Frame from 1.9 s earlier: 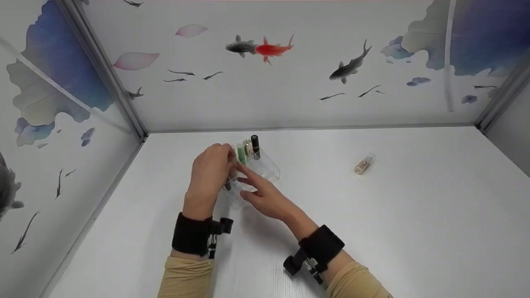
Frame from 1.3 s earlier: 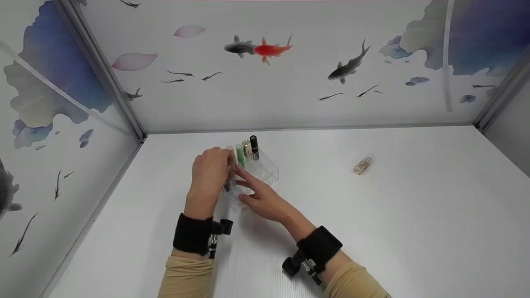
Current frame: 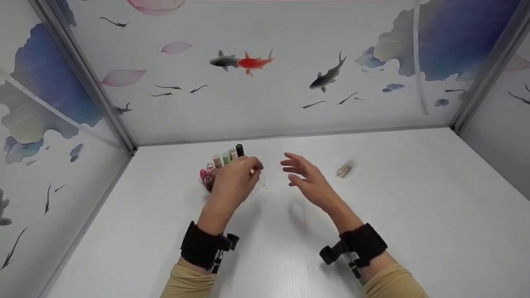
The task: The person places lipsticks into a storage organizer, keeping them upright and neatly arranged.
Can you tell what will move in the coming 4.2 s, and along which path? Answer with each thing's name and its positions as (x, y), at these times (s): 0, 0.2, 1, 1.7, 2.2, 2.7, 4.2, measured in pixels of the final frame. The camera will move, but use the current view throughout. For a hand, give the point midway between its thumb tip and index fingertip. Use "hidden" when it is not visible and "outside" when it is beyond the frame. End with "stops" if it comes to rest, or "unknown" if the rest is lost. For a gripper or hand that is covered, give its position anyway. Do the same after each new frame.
clear and gold lipstick: (346, 167) (346, 167) (346, 167) (342, 170) (341, 178) (338, 182) (283, 154)
left hand: (265, 172) (282, 180) (341, 191) (347, 187) (337, 187) (330, 190) (294, 148)
right hand: (288, 166) (307, 166) (352, 168) (348, 171) (346, 178) (340, 176) (296, 151)

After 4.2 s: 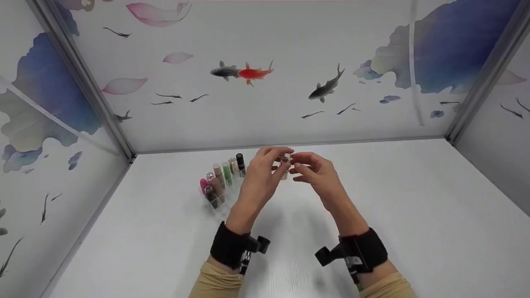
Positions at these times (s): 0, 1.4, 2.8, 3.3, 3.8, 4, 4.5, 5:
clear and gold lipstick: (284, 165) (228, 168) (225, 176) (225, 173) (236, 168) (239, 166) (235, 161) (230, 166)
left hand: (295, 159) (234, 171) (230, 174) (229, 168) (236, 166) (240, 169) (245, 163) (238, 164)
right hand: (296, 162) (238, 181) (237, 187) (239, 186) (251, 176) (252, 171) (248, 168) (240, 178)

